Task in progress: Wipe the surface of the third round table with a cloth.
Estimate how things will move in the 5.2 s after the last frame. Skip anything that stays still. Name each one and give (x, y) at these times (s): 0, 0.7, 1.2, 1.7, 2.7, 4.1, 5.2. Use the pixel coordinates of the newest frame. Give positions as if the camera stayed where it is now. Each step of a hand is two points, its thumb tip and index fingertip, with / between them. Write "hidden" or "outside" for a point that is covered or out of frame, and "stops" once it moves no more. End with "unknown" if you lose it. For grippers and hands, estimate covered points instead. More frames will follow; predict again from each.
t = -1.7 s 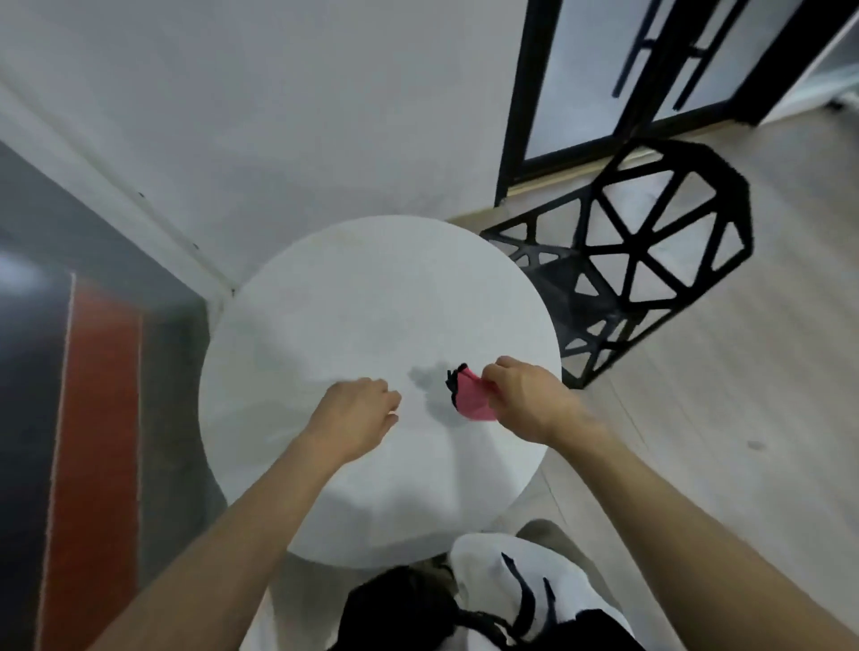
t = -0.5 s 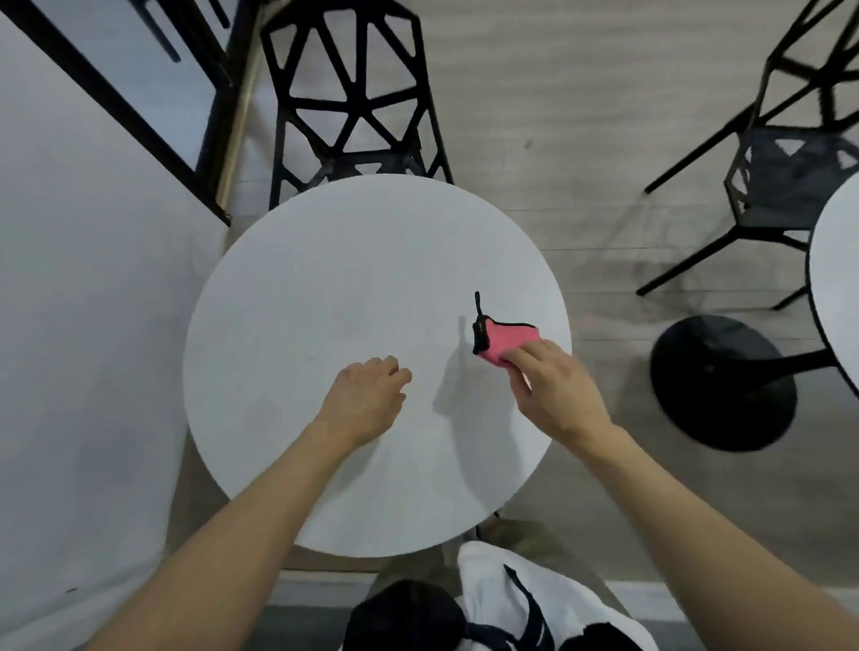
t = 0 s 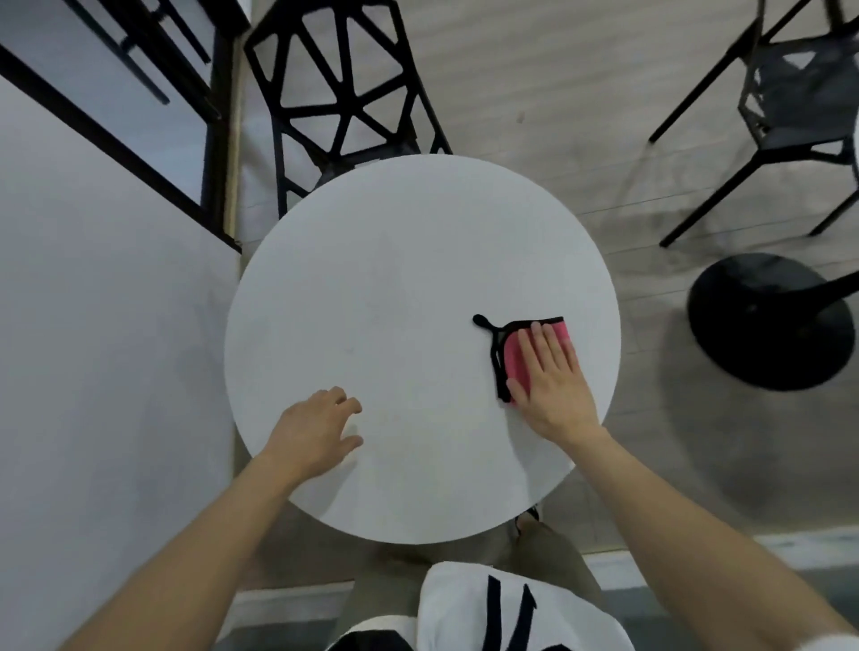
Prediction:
pink cloth with black trim: (532, 356) (471, 449) (338, 439) (429, 491) (394, 491) (278, 375) (260, 304)
left hand: (367, 431)/(362, 401) (279, 419)/(292, 347) (279, 425)/(306, 352) (280, 423)/(306, 349) (280, 421)/(306, 349) (249, 380)/(258, 350) (222, 374)/(228, 377)
right hand: (513, 376)/(528, 332) (443, 445)/(481, 423) (299, 433)/(335, 403) (398, 466)/(441, 452) (365, 481)/(393, 452) (263, 400)/(254, 367) (233, 320)/(241, 286)

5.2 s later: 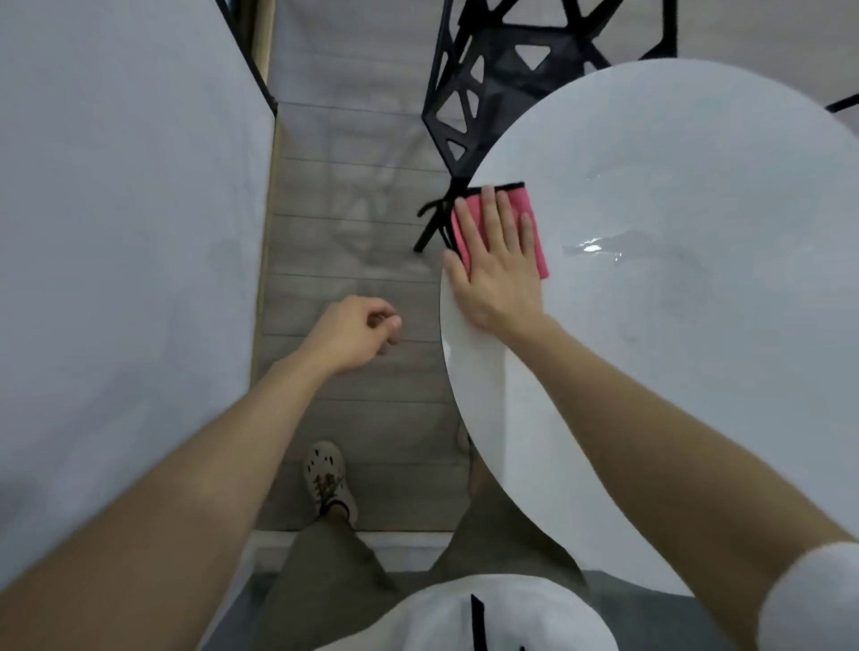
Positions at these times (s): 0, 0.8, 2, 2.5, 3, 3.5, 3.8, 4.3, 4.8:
pink cloth with black trim: (497, 235) (481, 318) (567, 293) (681, 350) (711, 441) (646, 481) (687, 495) (855, 486) outside
left hand: (396, 318)/(401, 324) (425, 265)/(437, 257) (463, 366)/(507, 269) (464, 365)/(507, 269) (466, 368)/(509, 275) (563, 390)/(617, 334) (639, 436)/(769, 387) (658, 425)/(799, 392) (659, 425)/(802, 386)
right hand: (449, 248)/(465, 197) (441, 328)/(465, 283) (527, 292)/(557, 254) (635, 331)/(675, 305) (671, 413)/(716, 385) (606, 458)/(640, 425) (652, 466)/(688, 441) (823, 454)/(858, 431) outside

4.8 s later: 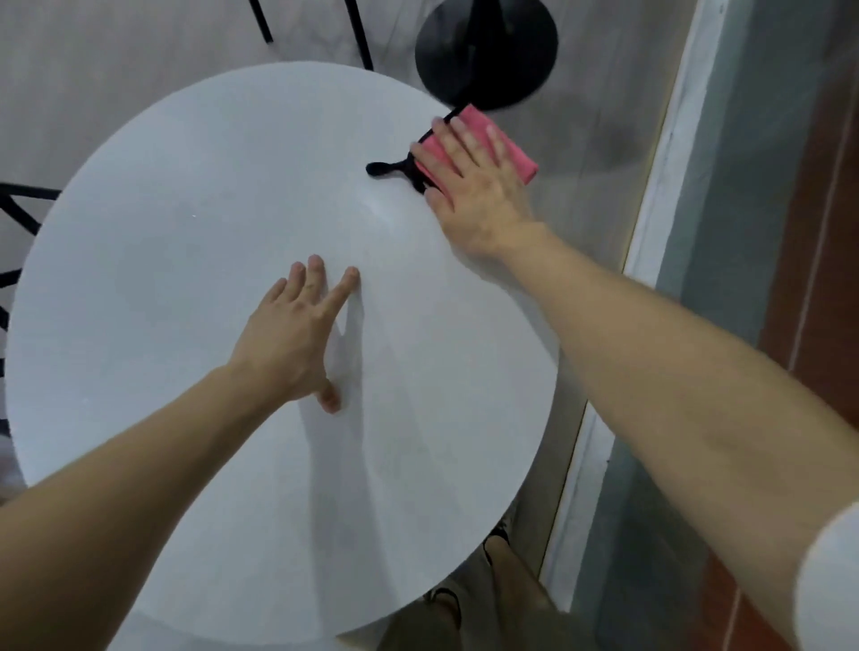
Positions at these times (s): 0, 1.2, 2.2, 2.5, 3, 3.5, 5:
pink cloth with black trim: (471, 157) (443, 197) (240, 428) (376, 306) (309, 309) (182, 364) (31, 341)
left hand: (356, 420)/(355, 255) (353, 410)/(330, 246) (190, 485)/(162, 452) (193, 485)/(160, 457) (186, 487)/(124, 458) (190, 489)/(125, 459) (153, 502)/(98, 562)
right hand: (429, 185)/(420, 138) (394, 223)/(396, 169) (218, 485)/(186, 442) (333, 315)/(338, 258) (265, 318)/(265, 263) (170, 404)/(133, 363) (18, 386)/outside

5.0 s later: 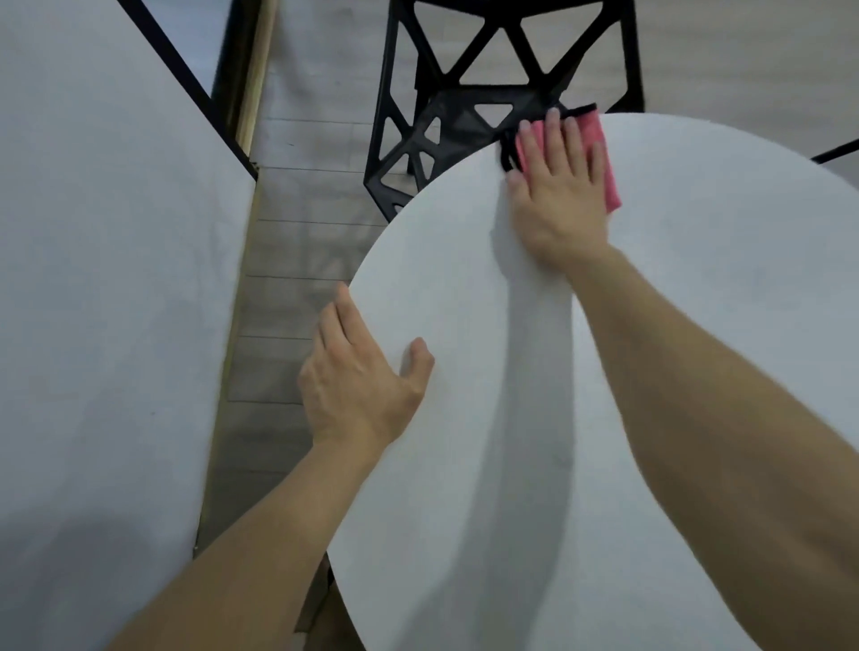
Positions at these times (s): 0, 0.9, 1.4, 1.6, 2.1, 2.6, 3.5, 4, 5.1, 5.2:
pink cloth with black trim: (561, 164) (416, 221) (515, 174) (684, 174) (623, 143) (630, 155) (720, 268) (706, 296) (773, 463) (639, 490)
left hand: (414, 339)/(334, 296) (412, 338)/(339, 285) (395, 189)/(381, 174) (489, 135)/(480, 125) (534, 163)/(514, 130) (533, 163)/(515, 128) (535, 161)/(517, 127) (537, 160)/(518, 126) (607, 374)/(607, 335) (603, 374)/(606, 336)
right hand: (510, 167)/(520, 115) (368, 252)/(353, 209) (461, 190)/(459, 137) (636, 165)/(649, 114) (582, 135)/(585, 93) (577, 152)/(596, 107) (679, 242)/(735, 204) (664, 272)/(719, 233) (727, 439)/(789, 398) (593, 483)/(642, 430)

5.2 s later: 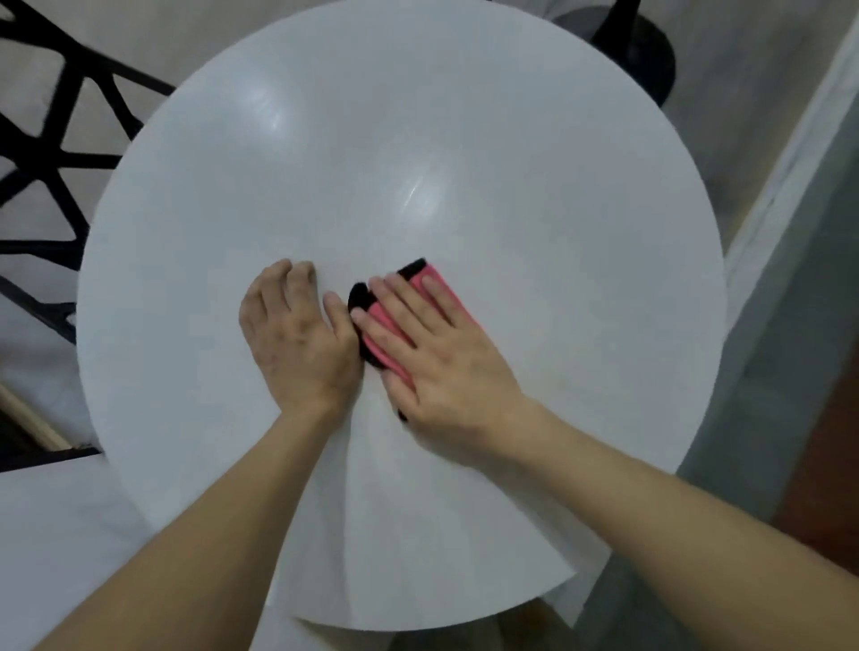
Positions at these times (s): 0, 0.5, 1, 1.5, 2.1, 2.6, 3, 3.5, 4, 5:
pink cloth with black trim: (413, 326) (531, 214) (661, 217) (638, 301) (653, 184) (526, 167) (419, 95) (364, 64) (349, 31) (523, 33)
left hand: (323, 293)/(301, 270) (336, 285)/(307, 254) (337, 287)/(310, 257) (343, 291)/(322, 260) (411, 189)/(390, 166) (406, 194)/(383, 164) (404, 188)/(386, 165) (315, 166)/(301, 159) (238, 191)/(220, 175) (234, 196)/(221, 174)
right hand: (387, 359)/(367, 296) (488, 229)/(503, 163) (617, 213)/(648, 150) (595, 309)/(611, 241) (604, 190)/(630, 127) (510, 204)/(473, 154) (391, 121)/(366, 77) (327, 82)/(324, 29) (307, 34)/outside (485, 31)/outside

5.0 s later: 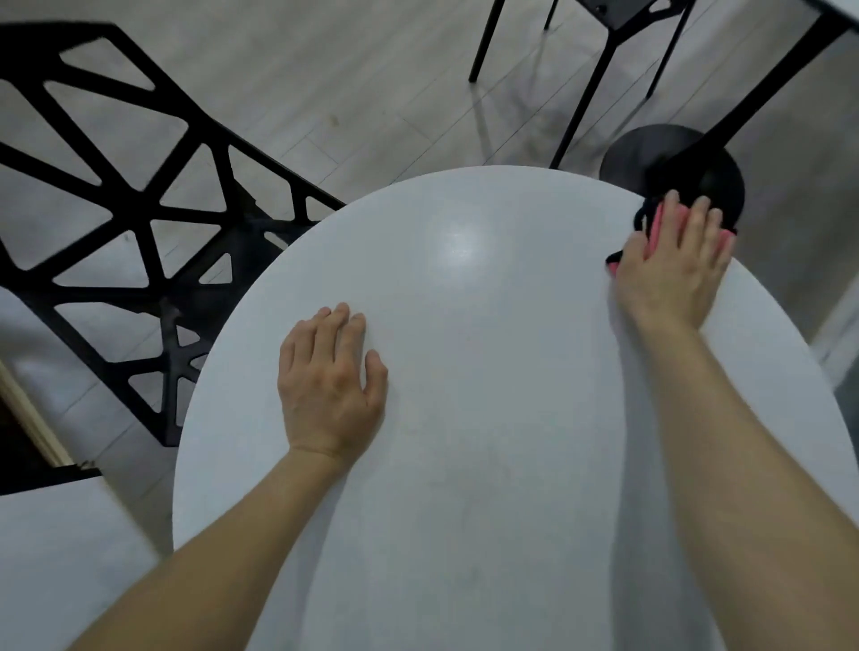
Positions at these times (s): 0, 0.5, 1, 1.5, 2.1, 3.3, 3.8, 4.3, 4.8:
pink cloth with black trim: (678, 242) (622, 256) (444, 325) (384, 436) (356, 514) (362, 218) (461, 296) (519, 416) (632, 596)
left hand: (361, 345)/(348, 316) (356, 344)/(349, 315) (344, 397)/(349, 392) (361, 607)/(286, 539) outside/(289, 541) (273, 537)/(212, 419) (274, 534)/(215, 418) outside/(238, 609) outside/(234, 622)
right hand: (642, 234)/(685, 196) (590, 258)/(605, 207) (418, 349)/(405, 292) (347, 469)/(333, 404) (324, 557)/(302, 490) (330, 233)/(327, 182) (418, 306)/(426, 244) (476, 419)/(498, 356) (582, 596)/(606, 528)

